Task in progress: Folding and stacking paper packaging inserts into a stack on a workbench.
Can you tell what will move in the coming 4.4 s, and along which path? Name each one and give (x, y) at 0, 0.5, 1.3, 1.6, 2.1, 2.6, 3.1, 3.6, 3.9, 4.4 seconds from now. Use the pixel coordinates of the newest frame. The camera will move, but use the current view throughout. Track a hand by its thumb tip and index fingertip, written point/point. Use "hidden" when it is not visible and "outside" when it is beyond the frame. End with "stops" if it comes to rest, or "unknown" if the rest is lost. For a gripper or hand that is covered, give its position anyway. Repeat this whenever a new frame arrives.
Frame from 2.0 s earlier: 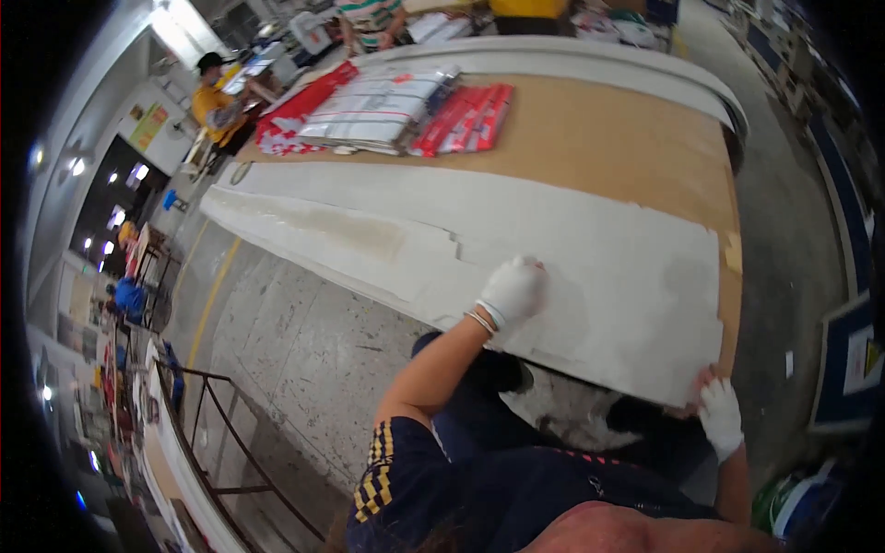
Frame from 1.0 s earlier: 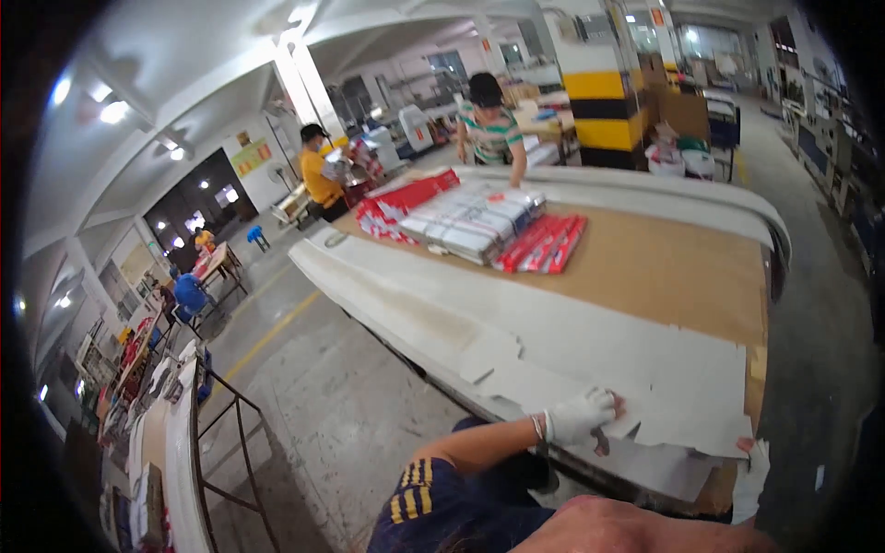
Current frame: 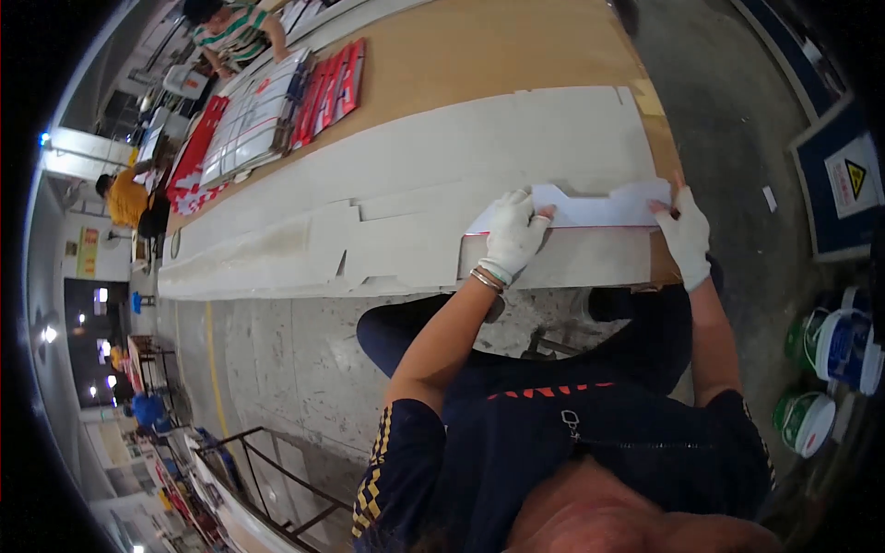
red and white printed carton blank: (570, 207) (563, 196) (488, 161) (501, 133) (541, 167) (548, 172) (542, 167) (548, 166) (535, 175) (539, 160)
left hand: (551, 228)/(547, 221) (574, 223)/(557, 182) (569, 221)/(557, 200) (528, 243)/(506, 198) (463, 245)/(462, 243) (478, 221)/(476, 208) (495, 222)/(477, 187) (449, 279)/(425, 222) (434, 267)/(431, 232) (421, 211)/(398, 204)
right hand: (657, 206)/(677, 175) (686, 176)/(694, 148) (580, 196)/(565, 164) (623, 160)/(603, 122) (642, 198)/(624, 167) (634, 207)/(617, 167) (616, 224)/(598, 185) (540, 256)/(521, 212) (546, 254)/(523, 210) (544, 247)/(522, 207)

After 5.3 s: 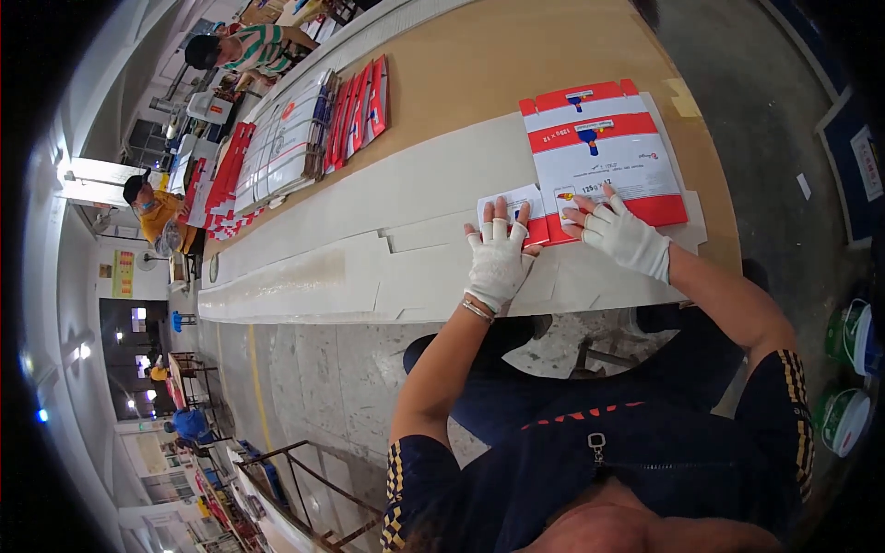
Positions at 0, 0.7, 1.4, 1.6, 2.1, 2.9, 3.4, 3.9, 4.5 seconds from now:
red and white printed carton blank: (595, 163) (596, 166) (544, 166) (443, 127) (385, 95) (381, 102) stops
red and white printed carton blank: hidden hidden hidden hidden (506, 236) (563, 255) (557, 232) (573, 241) (580, 182)
left hand: (538, 248)/(523, 205) (545, 235)/(522, 194) (547, 210)/(552, 188) (509, 212)/(486, 182) (512, 272)/(496, 241) (495, 268)/(488, 234) (516, 279)/(513, 251) (581, 259)/(576, 251) (602, 221)/(576, 185)
right hand: (594, 239)/(569, 225) (599, 242)/(571, 229) (619, 246)/(606, 219) (572, 178)/(576, 136) (416, 89)/(417, 85) (714, 297)/(689, 258) (711, 238)/(696, 216) (700, 210)/(708, 172) (723, 144)/(716, 120)

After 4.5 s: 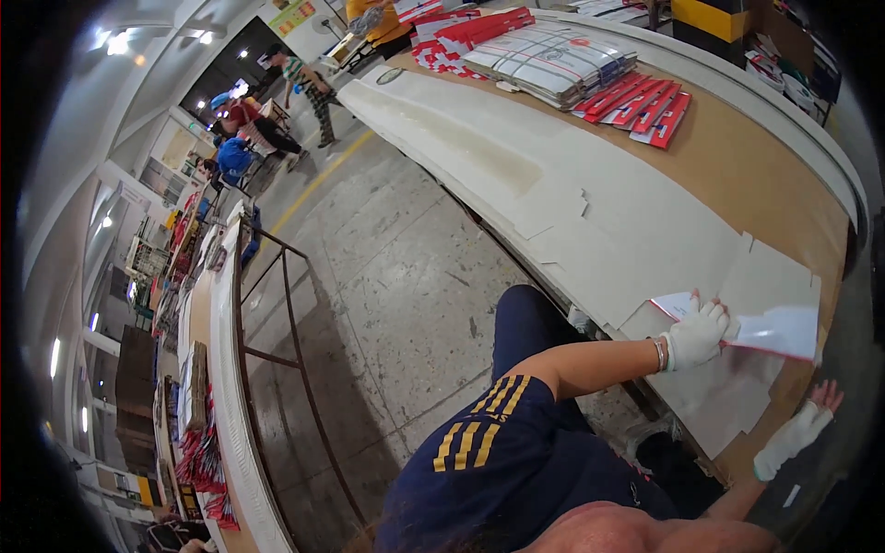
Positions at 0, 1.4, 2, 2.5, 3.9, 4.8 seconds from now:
red and white printed carton blank: (733, 318) (739, 284) (733, 289) (728, 291) (742, 291) (738, 283)
left hand: (714, 355)/(725, 317) (629, 295)/(632, 291) (645, 311)/(657, 263) (586, 277)/(607, 249) (648, 311)/(671, 278) (694, 269)/(689, 249)
right hand: (812, 394)/(822, 378) (754, 374)/(759, 338) (690, 355)/(697, 319) unknown

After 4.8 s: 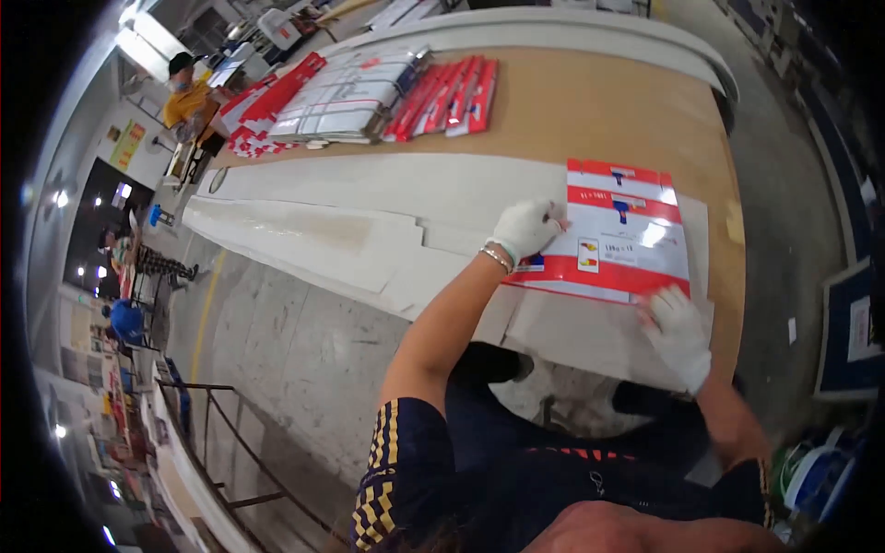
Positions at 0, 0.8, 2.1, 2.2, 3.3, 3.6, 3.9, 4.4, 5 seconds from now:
red and white printed carton blank: (619, 235) (552, 117) (487, 95) stops
red and white printed carton blank: hidden (552, 294) (610, 303) (612, 302) (625, 291) (652, 247) (655, 290) (603, 215) (630, 232)
left hand: (570, 230)/(556, 211) (538, 291)/(529, 262) (537, 329)/(549, 289) (540, 326)/(549, 289) (631, 311)/(625, 271) (641, 285)/(629, 248) (658, 303)/(657, 271) (632, 320)/(620, 271) (511, 294)/(514, 286)
right hand: (643, 325)/(638, 301) (628, 140)/(623, 125) (716, 353)/(710, 328) (717, 351)/(712, 326) (714, 276)/(725, 256) (718, 295)/(723, 273) (672, 293)/(664, 279) (661, 273)/(652, 239) (691, 290)/(679, 257)

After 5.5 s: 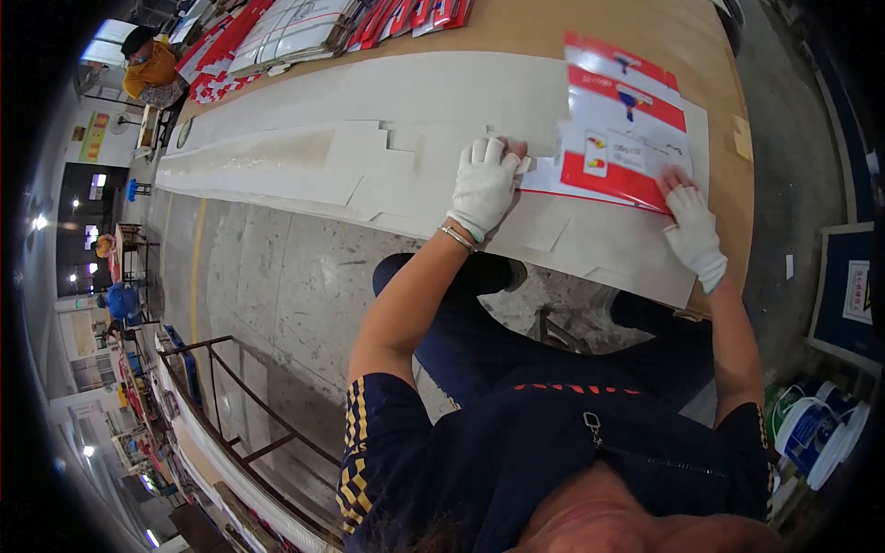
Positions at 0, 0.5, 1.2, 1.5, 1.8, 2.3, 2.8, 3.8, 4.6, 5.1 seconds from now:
red and white printed carton blank: (618, 131) (608, 135) (613, 141) (605, 133) (617, 140) (613, 136) (614, 138) (588, 70) outside outside
red and white printed carton blank: hidden hidden hidden hidden hidden hidden hidden hidden (529, 190) (568, 207)
left hand: (521, 181)/(514, 151) (460, 224)/(455, 169) (450, 155)/(419, 145) (476, 157)/(459, 126) (522, 195)/(527, 142) (533, 197)/(537, 152) (535, 199)/(533, 155) (593, 175)/(584, 125) (520, 219)/(516, 163) (507, 193)/(505, 149)
right hand: (665, 216)/(655, 175) (595, 221)/(584, 177) (602, 222)/(592, 178) (610, 206)/(586, 176) (611, 196)/(587, 170) (601, 206)/(577, 180) (601, 209)/(577, 185) (624, 192)/(642, 159) (512, 34)/(519, 18) (698, 304)/(678, 256)

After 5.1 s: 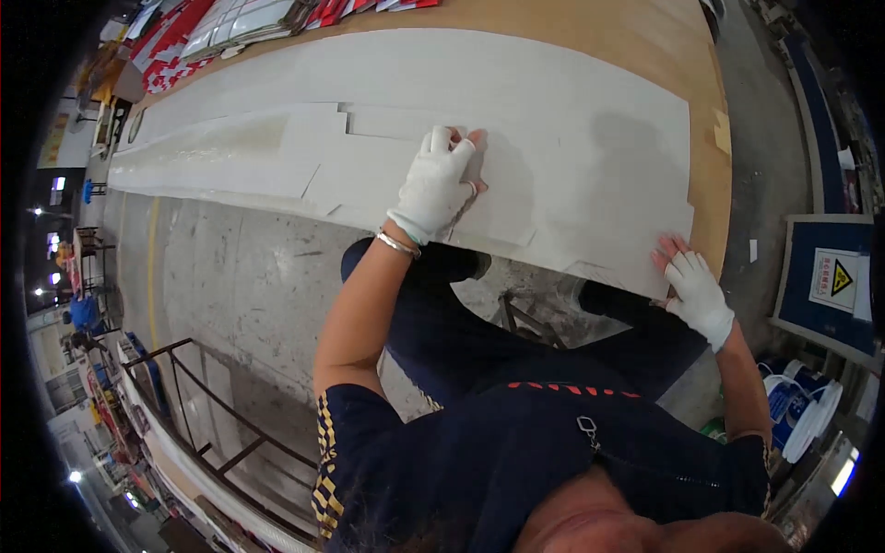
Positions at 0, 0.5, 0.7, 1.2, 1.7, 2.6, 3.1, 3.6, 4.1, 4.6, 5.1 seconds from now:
red and white printed carton blank: (546, 200) (568, 194) (549, 187) (589, 185) (622, 191) (573, 111) (606, 118) (623, 132) (629, 130) (602, 127) (597, 131)
left hand: (478, 185)/(478, 137) (515, 227)/(516, 191) (525, 214)/(521, 202) (585, 206)/(576, 194) (600, 211)/(598, 184) (600, 207)/(585, 160) (460, 195)/(462, 183) (476, 169)/(479, 157) (484, 160)/(485, 141) (506, 186)/(489, 124) (408, 208)/(423, 160)
right hand: (675, 298)/(657, 251) (700, 262)/(693, 235) (693, 265)/(688, 244) (687, 223)/(705, 205) (732, 196)/(741, 176) (634, 179)/(628, 137) (673, 190)/(657, 151) (663, 210)/(665, 163) (663, 209)/(667, 166) (559, 216)/(553, 168) (554, 218)/(543, 168)

